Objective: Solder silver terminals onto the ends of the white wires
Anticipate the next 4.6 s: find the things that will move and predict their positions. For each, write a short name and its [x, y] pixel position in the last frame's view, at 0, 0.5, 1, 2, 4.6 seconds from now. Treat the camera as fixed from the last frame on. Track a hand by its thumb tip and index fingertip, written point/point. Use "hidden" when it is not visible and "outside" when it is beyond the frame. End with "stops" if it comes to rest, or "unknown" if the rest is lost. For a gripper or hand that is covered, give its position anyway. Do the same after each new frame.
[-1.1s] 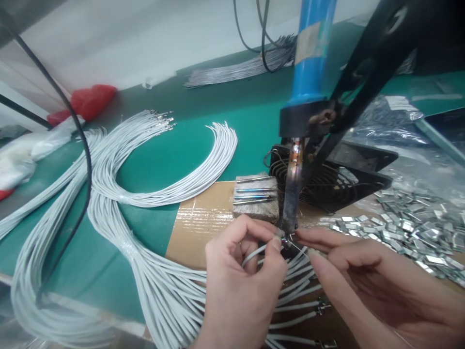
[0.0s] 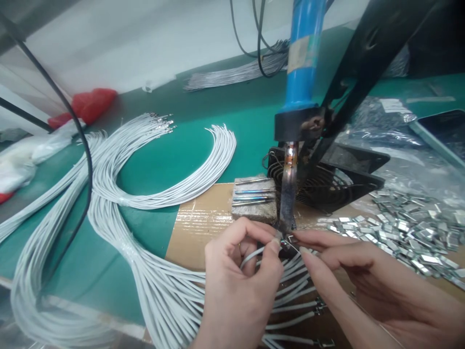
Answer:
left hand: [282, 242]/[282, 252] [282, 242]/[280, 251] [281, 241]/[280, 250] [280, 243]/[277, 252] [227, 269]/[236, 269]

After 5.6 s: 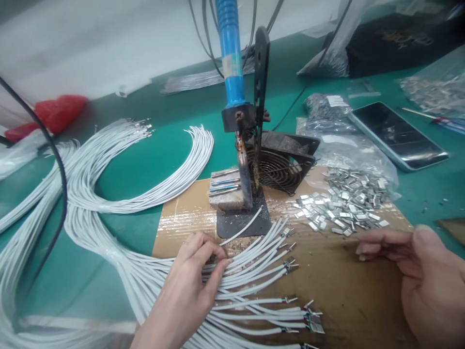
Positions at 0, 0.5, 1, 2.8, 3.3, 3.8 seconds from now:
white wire: hidden [239, 271] [280, 309] [270, 269] [267, 271] [269, 296]
small white cloth scrap: hidden [216, 294] hidden [258, 301] [259, 311] [257, 345]
left hand: [223, 256]/[224, 266] [217, 277]/[222, 290] [280, 310]/[282, 311] [282, 264]/[288, 268] [279, 266]/[285, 281] [279, 295]/[283, 301]

